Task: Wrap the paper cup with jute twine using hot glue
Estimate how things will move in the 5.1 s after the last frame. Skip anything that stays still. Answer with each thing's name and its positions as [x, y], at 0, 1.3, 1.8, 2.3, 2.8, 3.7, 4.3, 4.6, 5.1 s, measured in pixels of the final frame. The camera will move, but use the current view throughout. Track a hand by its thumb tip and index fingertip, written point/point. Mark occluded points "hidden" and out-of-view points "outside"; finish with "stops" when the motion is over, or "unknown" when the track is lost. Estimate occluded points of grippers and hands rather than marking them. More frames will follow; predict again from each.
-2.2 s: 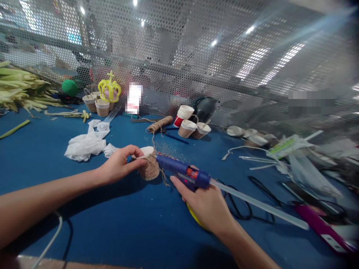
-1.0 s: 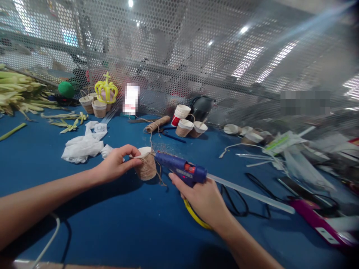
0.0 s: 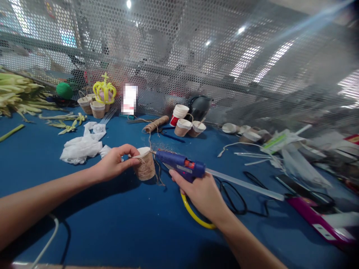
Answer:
twine-wrapped paper cup: [145, 164] [144, 165] [145, 164] [145, 165] [145, 165] [144, 165] [144, 167] [143, 171] [147, 180]
blue hot glue gun: [182, 164] [180, 167] [179, 170] [182, 164] [181, 164] [200, 149] [192, 157] [200, 161] [200, 161]
jute twine strand: [158, 175] [157, 175] [157, 175] [158, 176] [158, 176] [156, 175] [156, 176] [155, 169] [163, 169]
left hand: [140, 159]/[138, 160] [139, 159]/[137, 160] [139, 160]/[138, 160] [139, 159]/[137, 160] [139, 159]/[137, 160] [139, 159]/[137, 160] [139, 160]/[138, 161] [142, 163]/[140, 163] [145, 173]/[143, 174]
right hand: [176, 171]/[169, 174] [174, 179]/[166, 175] [178, 181]/[162, 178] [174, 175]/[170, 173] [171, 170]/[176, 181] [190, 154]/[191, 159] [180, 158]/[183, 158] [156, 173]/[157, 176] [166, 169]/[167, 172]

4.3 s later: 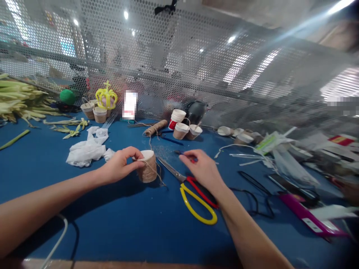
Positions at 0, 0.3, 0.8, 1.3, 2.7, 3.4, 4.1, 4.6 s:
twine-wrapped paper cup: [147, 167] [146, 172] [150, 180] [152, 185] [151, 186] [149, 188] [149, 188] [151, 175]
blue hot glue gun: [191, 158] [198, 161] stops
jute twine strand: [158, 176] [157, 169] [165, 169] [166, 171] [160, 175] [157, 176] [157, 176] [162, 171]
left hand: [142, 162]/[141, 162] [145, 164]/[143, 164] [148, 173]/[146, 174] [150, 176]/[147, 176] [149, 181]/[151, 174] [151, 178]/[153, 181] [152, 180]/[153, 181] [148, 166]/[146, 171]
right hand: [180, 159]/[182, 159] [158, 173]/[159, 176] [168, 169]/[168, 171] [167, 171]/[168, 174] [163, 175]/[158, 177] [161, 176]/[155, 178] [160, 176]/[155, 178] [164, 174]/[164, 166]

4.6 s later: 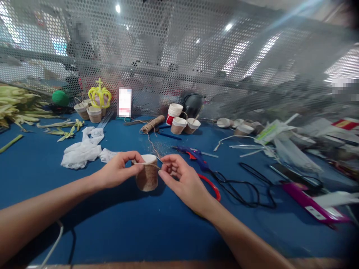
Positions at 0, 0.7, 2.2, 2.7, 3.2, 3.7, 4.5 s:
twine-wrapped paper cup: [147, 173] [147, 178] [143, 165] stops
blue hot glue gun: [195, 155] [193, 154] [178, 164] [178, 165] [180, 161] [180, 161] [175, 166]
jute twine strand: [158, 168] [162, 175] [156, 166] [156, 167] [157, 168] stops
left hand: [143, 165]/[142, 169] [141, 174]/[140, 177] [139, 160]/[137, 164] stops
right hand: [159, 172]/[159, 163] [192, 152]/[192, 152] [173, 174]/[167, 173] [173, 174]/[166, 173] [176, 170]/[168, 171] [175, 169]/[169, 171] [171, 171]/[166, 175]

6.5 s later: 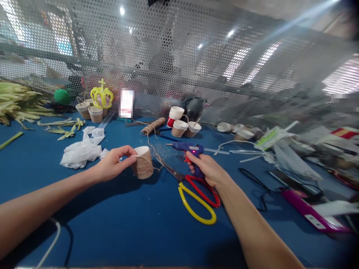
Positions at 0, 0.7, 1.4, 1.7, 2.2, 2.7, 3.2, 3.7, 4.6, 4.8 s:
twine-wrapped paper cup: [142, 163] [144, 168] [148, 185] [149, 187] [149, 190] [148, 194] [148, 190] [145, 192] [144, 196] [144, 195]
blue hot glue gun: [191, 149] [193, 160] stops
jute twine strand: [157, 169] [158, 171] [159, 175] [160, 175] [160, 176] [159, 178] [159, 179] [155, 180] [152, 182] [152, 182]
left hand: [136, 157]/[135, 161] [139, 160]/[138, 164] [146, 178]/[145, 182] [145, 177]/[144, 182] [145, 180]/[143, 184] [144, 181]/[143, 184] [141, 180]/[143, 178] [148, 183]/[147, 183] [148, 183]/[148, 187] [146, 184]/[146, 187]
right hand: [184, 151]/[187, 161] [172, 160]/[176, 158] [163, 174]/[164, 179] [163, 175]/[165, 181] [163, 176]/[160, 173] [163, 178]/[157, 178] [162, 179]/[158, 181] [158, 181]/[154, 185] [157, 183]/[152, 187] [155, 183]/[151, 187]

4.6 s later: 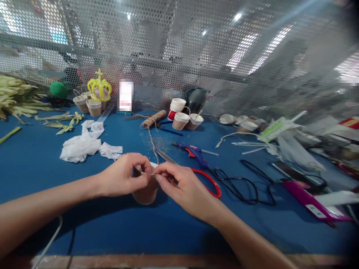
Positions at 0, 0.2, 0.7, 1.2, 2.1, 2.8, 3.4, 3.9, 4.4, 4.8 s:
twine-wrapped paper cup: [145, 188] [145, 188] [145, 187] [148, 170] [147, 172] [145, 160] stops
blue hot glue gun: [195, 152] [195, 152] [195, 152] [195, 152] [191, 149] [181, 159] [181, 159] [179, 162] [181, 158] [178, 162]
jute twine strand: [153, 175] [153, 175] [154, 172] [158, 168] [158, 165] [150, 149] stops
left hand: [149, 176]/[149, 180] [147, 176]/[147, 180] [147, 173]/[147, 177] [143, 162]/[141, 166] [141, 167]/[141, 171] [140, 153]/[138, 158] stops
right hand: [158, 176]/[153, 180] [156, 176]/[152, 179] [156, 175]/[152, 170] [163, 169]/[159, 175] [193, 153]/[196, 158] [171, 167]/[173, 176] [174, 173]/[167, 171] [175, 171]/[169, 171] [173, 168]/[172, 175] [174, 172]/[166, 173]

